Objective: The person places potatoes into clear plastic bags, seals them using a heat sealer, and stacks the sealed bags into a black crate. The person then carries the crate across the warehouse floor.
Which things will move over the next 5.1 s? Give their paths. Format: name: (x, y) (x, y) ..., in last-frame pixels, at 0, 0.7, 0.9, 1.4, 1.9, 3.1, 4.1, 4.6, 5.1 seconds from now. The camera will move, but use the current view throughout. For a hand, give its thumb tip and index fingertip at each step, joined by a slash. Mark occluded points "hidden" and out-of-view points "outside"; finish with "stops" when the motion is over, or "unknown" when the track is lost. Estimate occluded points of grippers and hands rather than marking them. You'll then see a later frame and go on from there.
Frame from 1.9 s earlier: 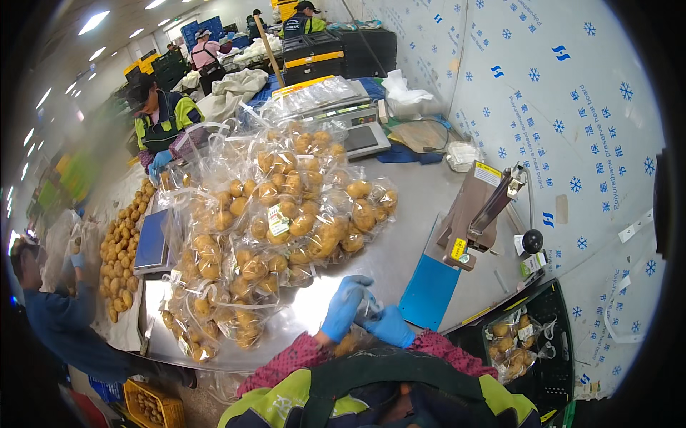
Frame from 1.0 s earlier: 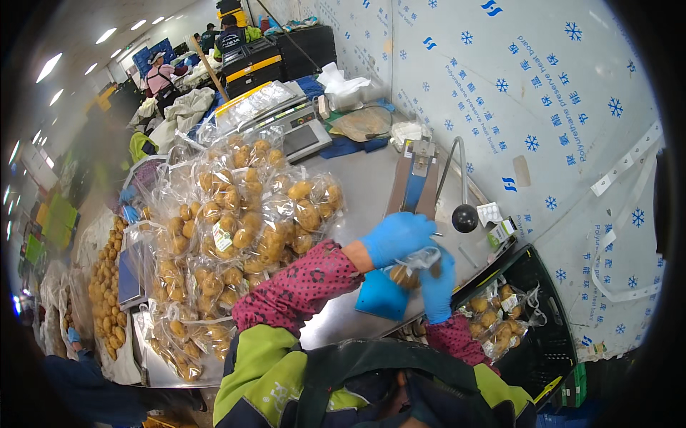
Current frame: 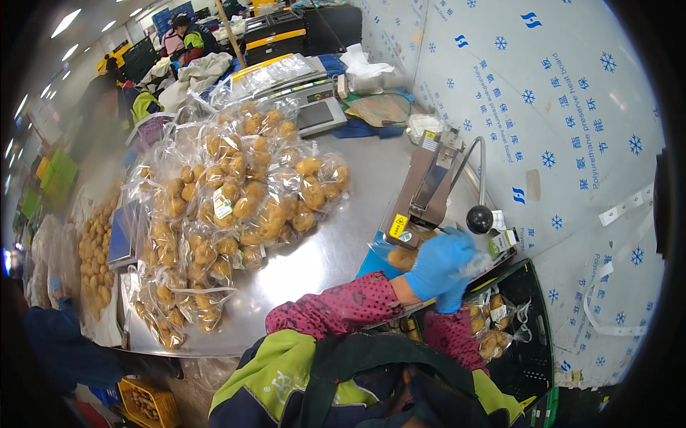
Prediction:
clear bag of potatoes: (413, 253) (478, 333) (478, 333) (478, 333) (478, 333) hidden hidden hidden hidden
clear bag of potatoes: (316, 185) (327, 179) (322, 185) (330, 240) (350, 310) (354, 245) (497, 322) (453, 331) (453, 331)
clear bag of potatoes: hidden hidden hidden hidden hidden hidden (189, 310) (172, 311) (251, 328)
sealer lever with black knob: (479, 219) (479, 219) (479, 219) (479, 219) (479, 219) (433, 291) (478, 222) stops
left hand: (470, 264)/(478, 254) (326, 164)/(325, 162) (318, 192)/(321, 186) (315, 281)/(295, 247) (365, 306)/(373, 288) (419, 233)/(418, 218) (277, 272)/(274, 260) (199, 285)/(196, 282) (295, 323)/(276, 293)
right hand: (463, 251)/(461, 238) (477, 289)/(479, 281) (397, 284)/(400, 267) (340, 256)/(339, 249) (360, 311)/(370, 282) (458, 266)/(444, 279) (526, 293)/(528, 289) (333, 287)/(329, 267) (279, 305)/(279, 298)

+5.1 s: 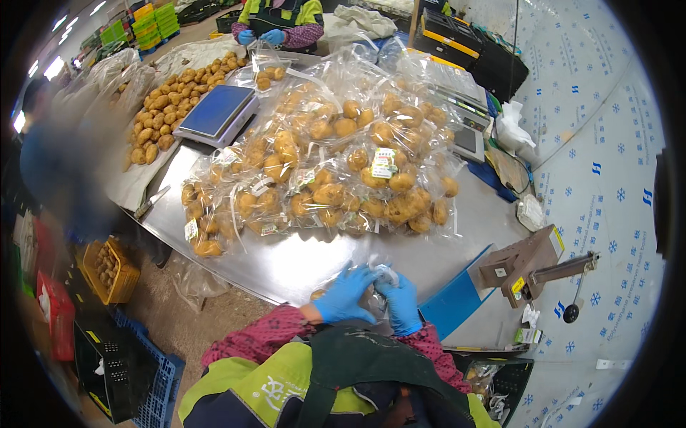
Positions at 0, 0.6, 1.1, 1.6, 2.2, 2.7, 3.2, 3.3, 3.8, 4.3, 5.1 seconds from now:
clear bag of potatoes: (341, 293) (484, 348) (516, 301) (521, 309) (515, 368) hidden hidden hidden hidden hidden hidden
clear bag of potatoes: hidden hidden hidden hidden (329, 166) (281, 151) (340, 283) (352, 306) (438, 311) (504, 323) (510, 317)
sealer lever with black knob: (570, 314) (570, 314) (571, 312) (495, 358) (571, 315) (571, 315) (571, 315) (571, 315) (571, 315) (571, 315) (515, 353)
left hand: (378, 310)/(381, 274) (508, 342)/(515, 335) (521, 289)/(521, 281) (521, 295)/(525, 285) (488, 232)/(494, 205) (289, 118)/(283, 115) (386, 257)/(390, 246) (390, 281)/(394, 257) (453, 310)/(459, 304) (519, 310)/(520, 309) (522, 292)/(529, 292)
right hand: (376, 286)/(375, 279) (477, 337)/(493, 326) (571, 308)/(561, 301) (487, 353)/(474, 358) (524, 363)/(532, 361) (481, 318)/(490, 309) (360, 273)/(369, 247) (366, 279)/(370, 262) (453, 318)/(477, 302) (523, 325)/(527, 315) (522, 344)/(510, 342)

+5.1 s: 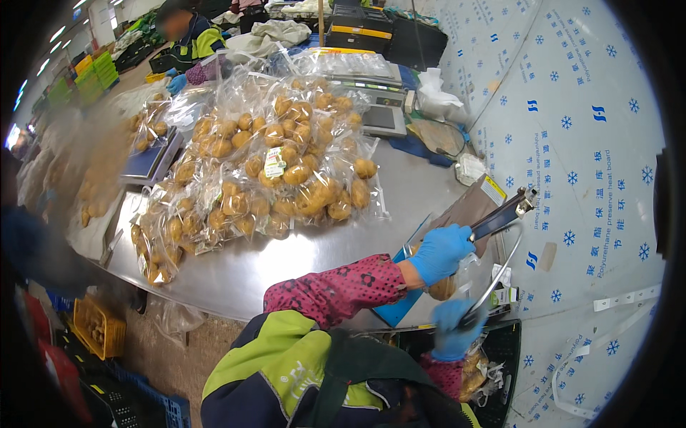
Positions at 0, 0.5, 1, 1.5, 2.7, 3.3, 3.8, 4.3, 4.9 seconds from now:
clear bag of potatoes: (445, 284) (480, 324) hidden hidden hidden hidden hidden hidden hidden
clear bag of potatoes: hidden (204, 221) (201, 203) (200, 240) (455, 290) (446, 289) (464, 310) hidden hidden
clear bag of potatoes: hidden hidden hidden hidden hidden hidden (237, 131) (235, 124) (269, 277)
sealer lever with black knob: (463, 323) (526, 266) (526, 266) (526, 266) (526, 266) (422, 342) (524, 264) stops
left hand: (463, 252)/(472, 250) (470, 283)/(485, 280) (214, 179)/(210, 169) (219, 225)/(239, 230) (472, 263)/(471, 260) (465, 256)/(468, 253) (486, 286)/(508, 274) (229, 103)/(221, 101) (274, 216)/(280, 228)
right hand: (482, 309)/(464, 310) (524, 316)/(524, 306) (486, 311)/(497, 301) (297, 279)/(329, 221) (527, 283)/(507, 268) (443, 331)/(431, 340) (496, 302)/(506, 294) (490, 317)/(501, 310) (294, 270)/(316, 233)

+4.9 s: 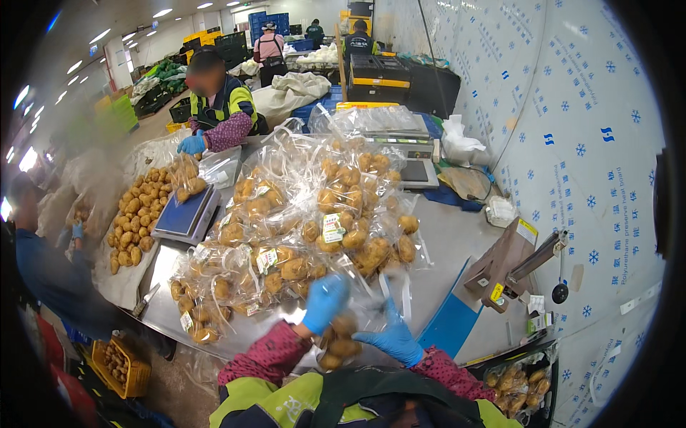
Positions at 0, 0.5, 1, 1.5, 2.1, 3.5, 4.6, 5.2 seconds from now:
clear bag of potatoes: (341, 337) (427, 348) (500, 331) (483, 310) (493, 319) (501, 387) hidden hidden
clear bag of potatoes: hidden hidden hidden hidden hidden (368, 274) (351, 299) (376, 300)
labeled clear bag of potatoes: (336, 228) (336, 228) (336, 228) (336, 228) (336, 228) (293, 201) (297, 211) (297, 211)
sealer lever with black knob: (560, 292) (560, 292) (560, 292) (498, 362) (561, 293) stops
left hand: (341, 281)/(346, 291) (436, 341)/(444, 335) (513, 313)/(519, 312) (499, 289)/(498, 279) (539, 332)/(550, 325) (346, 218)/(338, 208) (336, 316)/(317, 299) (370, 286)/(368, 264)
right hand: (362, 328)/(380, 293) (443, 347)/(450, 332) (518, 331)/(523, 321) (505, 355)/(492, 368) (525, 323)/(523, 315) (452, 339)/(449, 334) (343, 284)/(346, 266) (432, 287)/(430, 275)

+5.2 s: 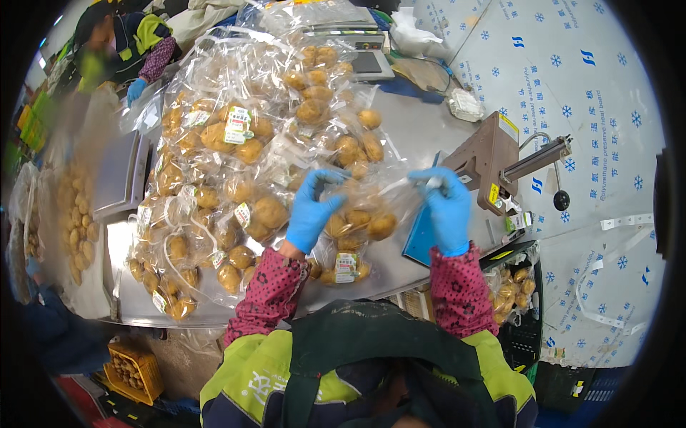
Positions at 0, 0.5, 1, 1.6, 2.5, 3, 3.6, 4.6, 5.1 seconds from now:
clear bag of potatoes: (362, 217) (431, 249) (503, 258) (499, 212) (521, 288) (529, 282) (529, 282) hidden hidden
clear bag of potatoes: (341, 267) (341, 267) (341, 267) (341, 267) (341, 267) (341, 267) (422, 250) (484, 196) (515, 200)
sealer lever with black knob: (561, 200) (561, 200) (561, 200) (556, 211) (560, 196) (560, 196) (560, 196) (555, 211) (533, 242)
left hand: (348, 200)/(338, 172) (444, 241)/(448, 236) (518, 236)/(524, 231) (482, 188)/(492, 182) (503, 265)/(527, 256) (360, 216)/(361, 215) (440, 253)/(437, 244) (487, 191)/(490, 184) (494, 193)/(501, 189)
right hand: (423, 191)/(419, 176) (472, 251)/(480, 228) (492, 239)/(489, 224) (558, 199)/(552, 208) (537, 278)/(546, 273) (403, 244)/(408, 219) (451, 265)/(455, 236) (543, 203)/(535, 215) (522, 230)/(508, 239)

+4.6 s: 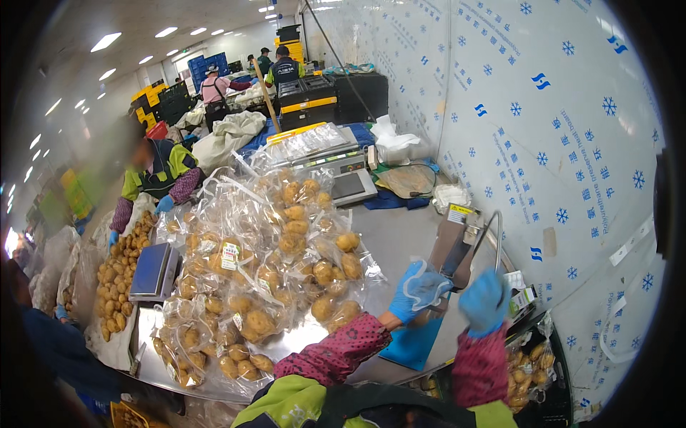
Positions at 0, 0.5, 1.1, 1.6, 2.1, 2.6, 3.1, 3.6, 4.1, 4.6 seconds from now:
clear bag of potatoes: (423, 300) (454, 296) (513, 372) (490, 384) (490, 384) hidden hidden hidden hidden hidden
clear bag of potatoes: (255, 321) (255, 321) (255, 321) (256, 314) (350, 368) (443, 347) (409, 299) (453, 309) (499, 364) (508, 381)
sealer lever with black knob: (489, 300) (469, 337) (503, 279) (503, 279) (503, 279) (503, 279) (502, 279) (452, 362) (505, 279) (505, 279)
left hand: (444, 291)/(446, 282) (453, 290)/(458, 284) (358, 329)/(340, 314) (251, 295)/(255, 294) (361, 358)/(361, 347) (468, 328)/(471, 321) (450, 288)/(452, 280) (458, 288)/(452, 283) (431, 304)/(433, 287) (331, 305)/(335, 300)
right hand: (504, 286)/(490, 303) (487, 320)/(468, 333) (539, 343)/(551, 332) (369, 344)/(367, 326) (342, 358)/(342, 350) (446, 340)/(460, 324) (517, 246)/(496, 253) (470, 351)/(455, 357) (530, 334)/(546, 318) (374, 342)/(380, 311)

